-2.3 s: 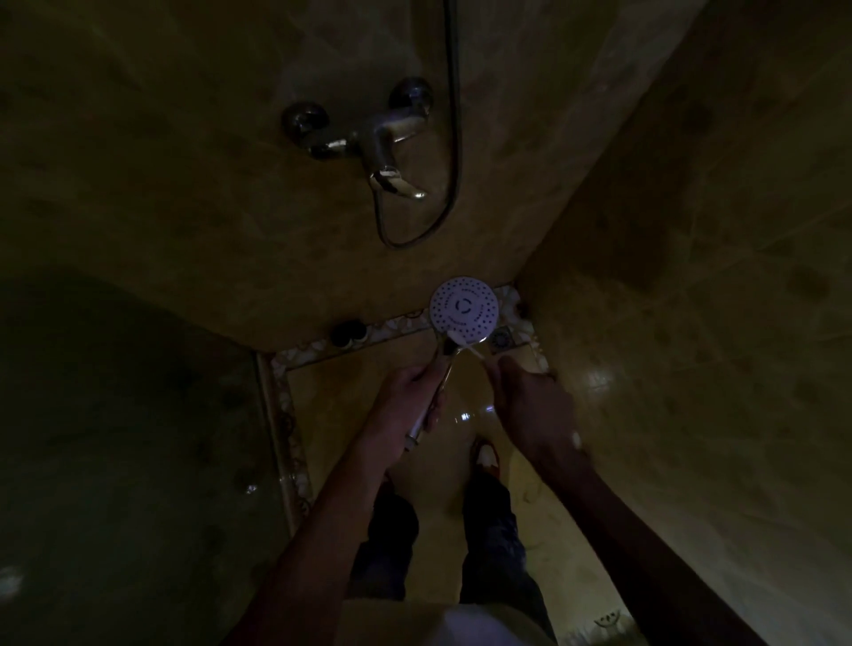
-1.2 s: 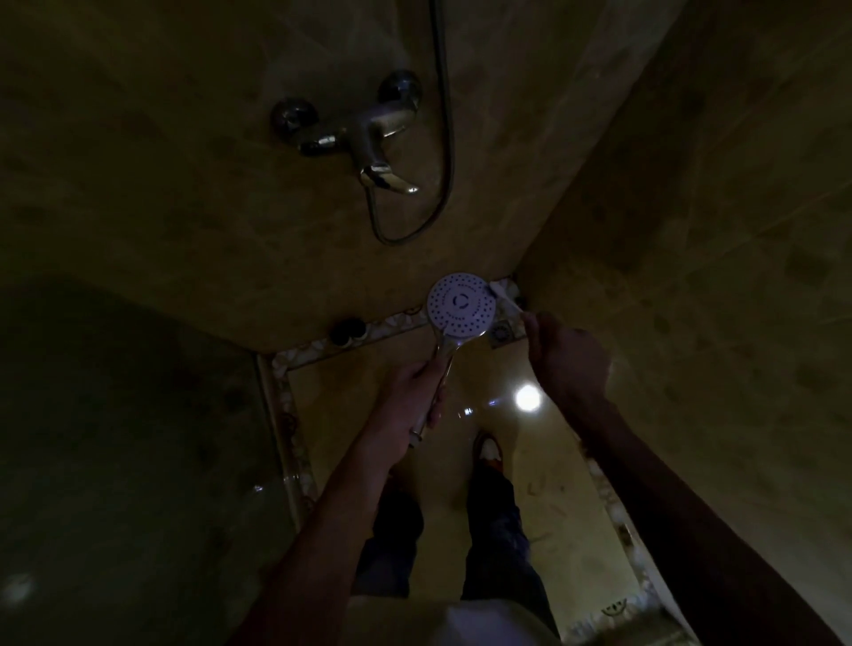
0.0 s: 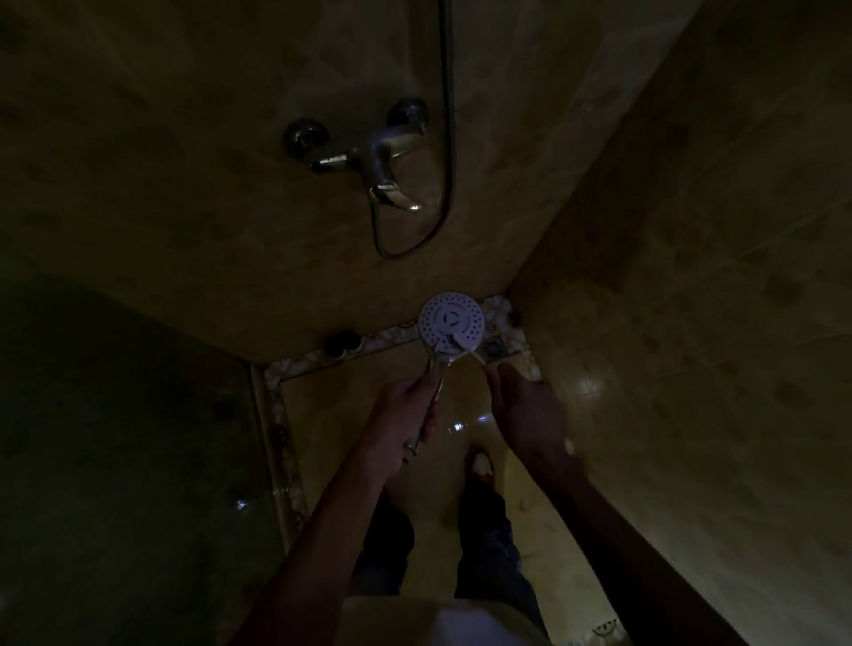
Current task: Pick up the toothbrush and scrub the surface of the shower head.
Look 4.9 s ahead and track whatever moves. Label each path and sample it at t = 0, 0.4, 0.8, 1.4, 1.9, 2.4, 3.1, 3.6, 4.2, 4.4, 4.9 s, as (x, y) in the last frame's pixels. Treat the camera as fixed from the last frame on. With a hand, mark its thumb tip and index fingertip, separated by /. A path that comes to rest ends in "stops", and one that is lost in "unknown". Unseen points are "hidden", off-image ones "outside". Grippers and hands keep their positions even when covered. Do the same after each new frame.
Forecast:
round chrome shower head: (447, 340) (445, 332) (441, 339) (430, 340) (428, 336) (435, 339) (442, 341) (443, 344) (447, 349) stops
white toothbrush with dark bristles: (479, 357) (470, 360) (485, 352) (465, 365) (466, 352) (452, 352) (473, 301) (454, 334) (479, 312) (455, 342) (464, 340)
left hand: (447, 362)/(440, 405) (443, 355)/(437, 398) (434, 364)/(430, 407) (425, 363)/(424, 409) (423, 357)/(417, 402) (425, 369)/(420, 408) (433, 371)/(425, 407) (434, 374)/(426, 410) (436, 378)/(427, 409) (438, 376)/(433, 407) (437, 383)/(428, 418)
right hand: (488, 370)/(499, 387) (478, 370)/(488, 380) (491, 366)/(497, 381) (478, 380)/(489, 393) (478, 363)/(485, 372) (462, 357)/(472, 356) (483, 308)/(496, 314) (464, 339)/(475, 339) (490, 320)/(500, 326) (472, 344)/(469, 341) (475, 342)/(486, 339)

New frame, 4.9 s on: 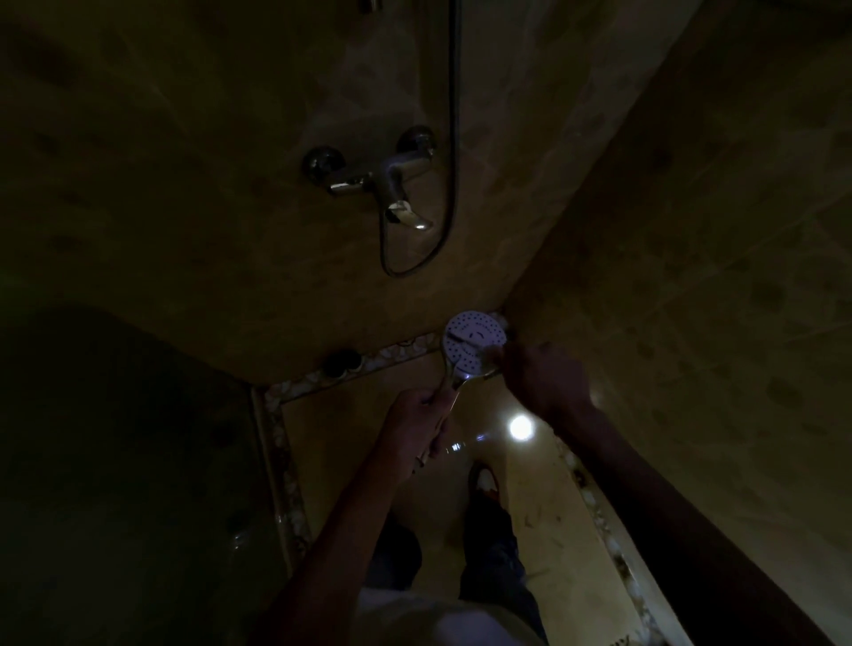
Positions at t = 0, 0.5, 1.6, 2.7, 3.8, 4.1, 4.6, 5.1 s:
white toothbrush with dark bristles: (479, 346) (500, 321) (491, 317) (485, 349) (506, 327) (484, 353) (489, 354) (502, 359)
right hand: (491, 348)/(499, 346) (515, 332)/(517, 336) (508, 327)/(512, 329) (495, 350)/(506, 350) (519, 332)/(523, 339) (500, 355)/(507, 351) (500, 358)/(511, 365) (513, 362)/(526, 370)

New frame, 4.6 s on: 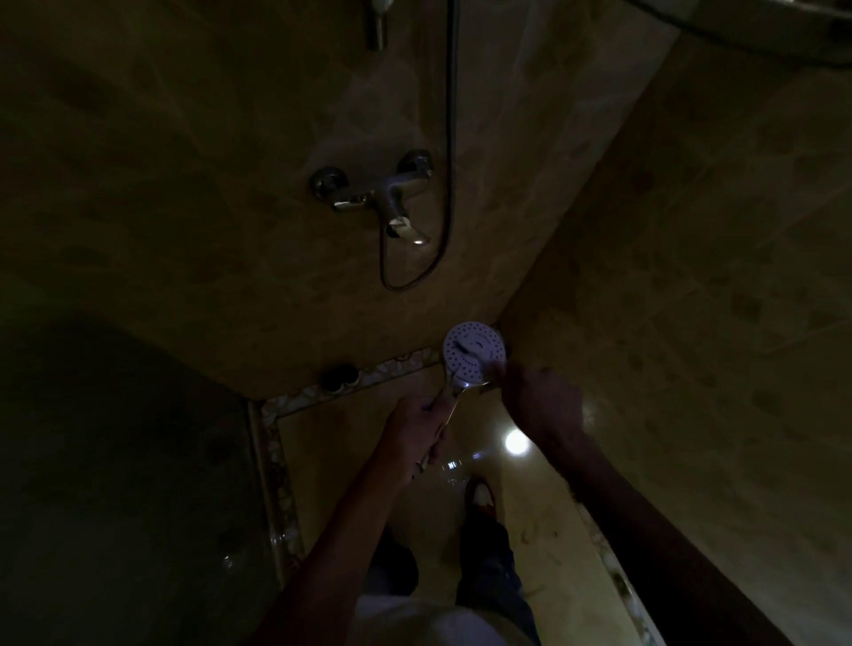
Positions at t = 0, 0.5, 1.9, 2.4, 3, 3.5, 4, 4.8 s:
round chrome shower head: (466, 368) (469, 369) (452, 370) (447, 349) stops
white toothbrush with dark bristles: (485, 360) (497, 365) (475, 382) (526, 357) (500, 344) (489, 350) (477, 366) (496, 361)
left hand: (455, 393)/(449, 428) (459, 393)/(453, 429) (447, 388)/(439, 431) (439, 371)/(433, 411) (452, 376)/(443, 418) stops
right hand: (495, 363)/(506, 371) (507, 367)/(520, 375) (486, 388)/(495, 393) (534, 370)/(543, 388) (511, 355)/(514, 361) (501, 361)/(509, 369) (489, 372)/(495, 369) (503, 375)/(507, 381)

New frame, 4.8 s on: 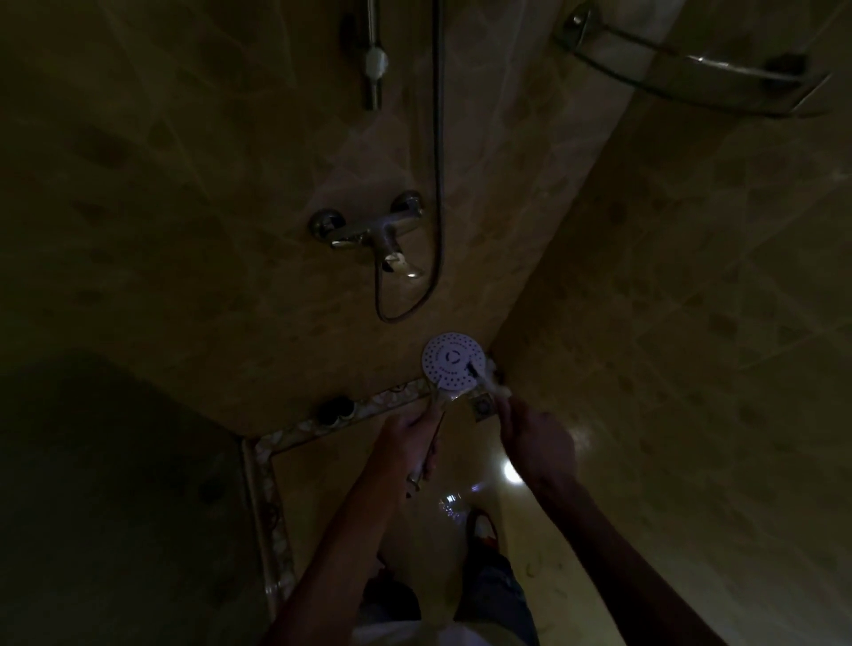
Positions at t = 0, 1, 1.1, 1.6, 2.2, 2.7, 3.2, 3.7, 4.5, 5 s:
round chrome shower head: (449, 377) (464, 355) (468, 354) (493, 337) (507, 337) (529, 340) (536, 335) (544, 327) (555, 332) (562, 332)
white toothbrush with dark bristles: (491, 385) (483, 374) (495, 355) (519, 321) (538, 295) (554, 312) (557, 328) (570, 304) (587, 339) (595, 335)
left hand: (447, 396)/(439, 443) (456, 382)/(453, 419) (459, 380)/(458, 414) (484, 362)/(485, 398) (500, 369)/(507, 393) (524, 369)/(537, 393) (533, 365)/(543, 387) (540, 350)/(551, 379) (552, 357)/(563, 385) (559, 355)/(567, 386)
right hand: (499, 397)/(503, 404) (491, 381)/(502, 394) (501, 360)/(512, 374) (526, 327)/(530, 327) (544, 299)/(542, 301) (555, 315)/(556, 317) (555, 329)/(553, 326) (572, 307)/(568, 308) (580, 336)/(579, 339) (591, 339)/(592, 341)

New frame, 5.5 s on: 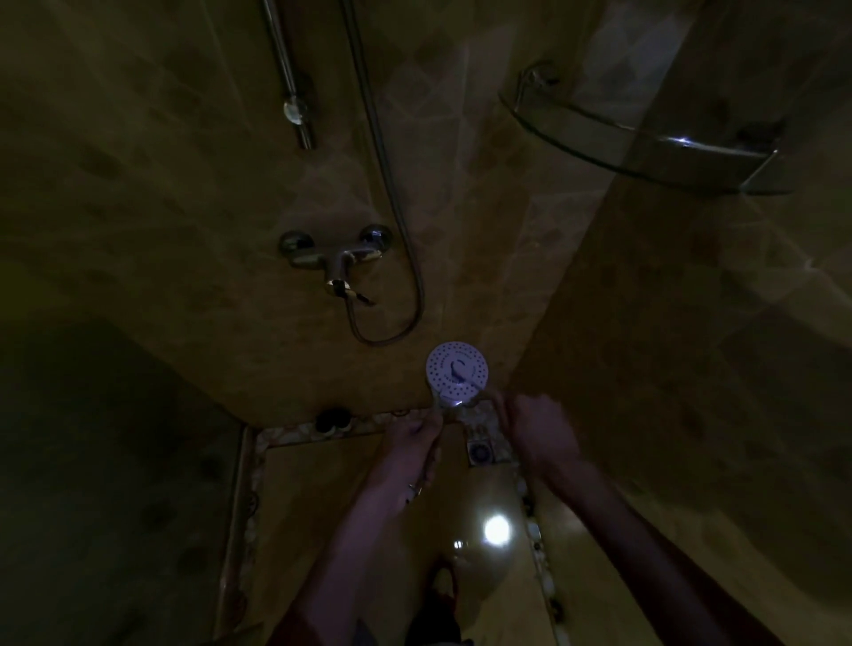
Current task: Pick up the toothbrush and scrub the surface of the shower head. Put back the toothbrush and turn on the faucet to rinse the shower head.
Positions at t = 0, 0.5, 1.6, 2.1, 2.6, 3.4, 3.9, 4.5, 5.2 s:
round chrome shower head: (451, 386) (454, 383) (460, 319) (444, 261) (418, 256) outside outside outside (132, 13)
white toothbrush with dark bristles: (483, 389) (491, 384) (561, 220) (673, 76) (641, 121) (611, 108) stops
flexible metal shower hose: (401, 221) (401, 221) (401, 221) (401, 221) (401, 221) (401, 221) (390, 82) (384, 11) (418, 270)
left hand: (444, 404)/(443, 437) (445, 408)/(446, 435) (447, 359)/(450, 391) (434, 302)/(437, 334) (407, 295)/(412, 326) outside/(175, 61) outside outside (155, 105)/(168, 117)
right hand: (494, 399)/(502, 405) (502, 396)/(505, 407) (593, 233)/(583, 253) (701, 61)/(697, 68) (671, 94)/(675, 96) outside outside outside outside

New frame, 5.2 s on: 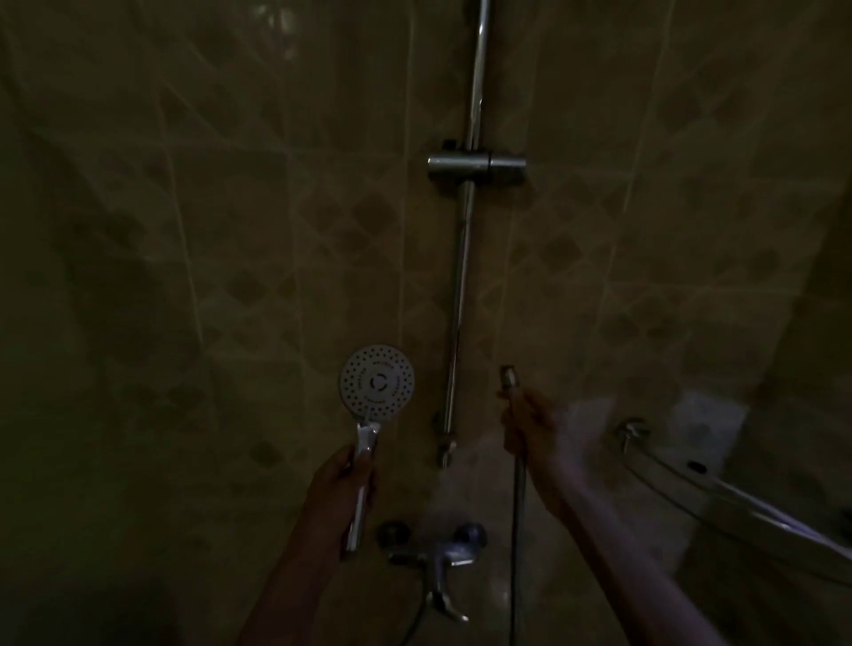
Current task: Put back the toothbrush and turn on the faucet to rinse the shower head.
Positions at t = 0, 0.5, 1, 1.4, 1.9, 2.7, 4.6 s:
round chrome shower head: (374, 401) (349, 576) outside outside outside outside outside
flexible metal shower hose: (515, 586) outside outside outside outside outside outside
left hand: (366, 457)/(376, 468) (346, 644)/outside outside outside outside outside outside
right hand: (513, 398)/(497, 400) (441, 611)/(451, 640) outside outside outside outside outside

